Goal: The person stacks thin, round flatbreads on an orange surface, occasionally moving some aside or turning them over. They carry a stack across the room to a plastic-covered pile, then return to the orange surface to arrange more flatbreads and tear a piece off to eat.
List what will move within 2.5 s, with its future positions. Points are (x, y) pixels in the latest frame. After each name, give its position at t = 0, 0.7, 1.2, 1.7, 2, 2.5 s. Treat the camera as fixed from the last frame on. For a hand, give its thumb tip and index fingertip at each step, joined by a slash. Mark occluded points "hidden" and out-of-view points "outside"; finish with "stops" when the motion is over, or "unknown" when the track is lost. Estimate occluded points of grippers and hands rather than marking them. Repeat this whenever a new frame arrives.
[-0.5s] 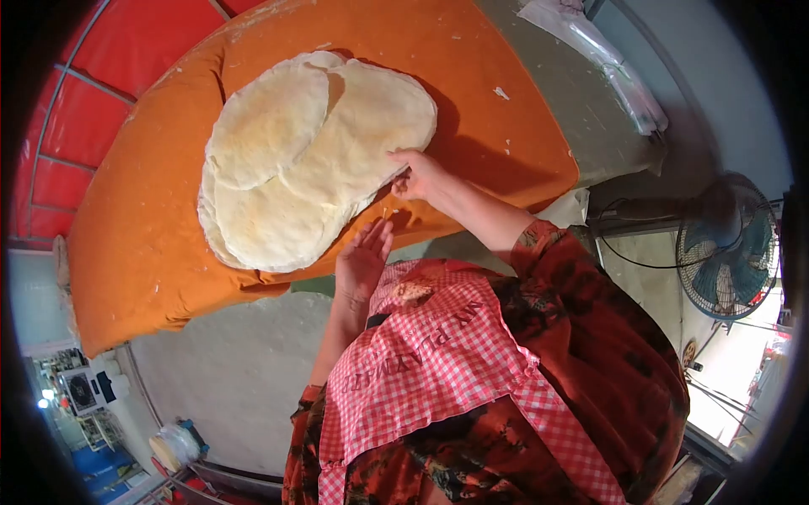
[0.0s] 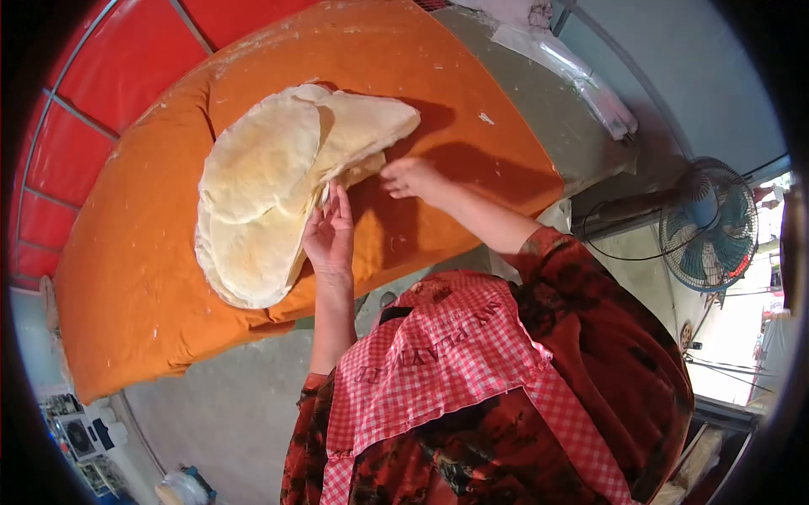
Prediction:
small folded piece of flatbread: (363, 169) (364, 206) (398, 235) (379, 210) (358, 183) (326, 149)
left hand: (316, 208)/(325, 189) (309, 199)/(324, 184) (375, 238)/(375, 220) (374, 223)/(372, 218) (351, 198)/(347, 190) (326, 166)/(325, 146)
right hand: (395, 181)/(386, 175) (375, 197)/(374, 178) (408, 237)/(414, 231) (472, 215)/(478, 208) (462, 210)/(465, 205) (393, 158)/(401, 113)

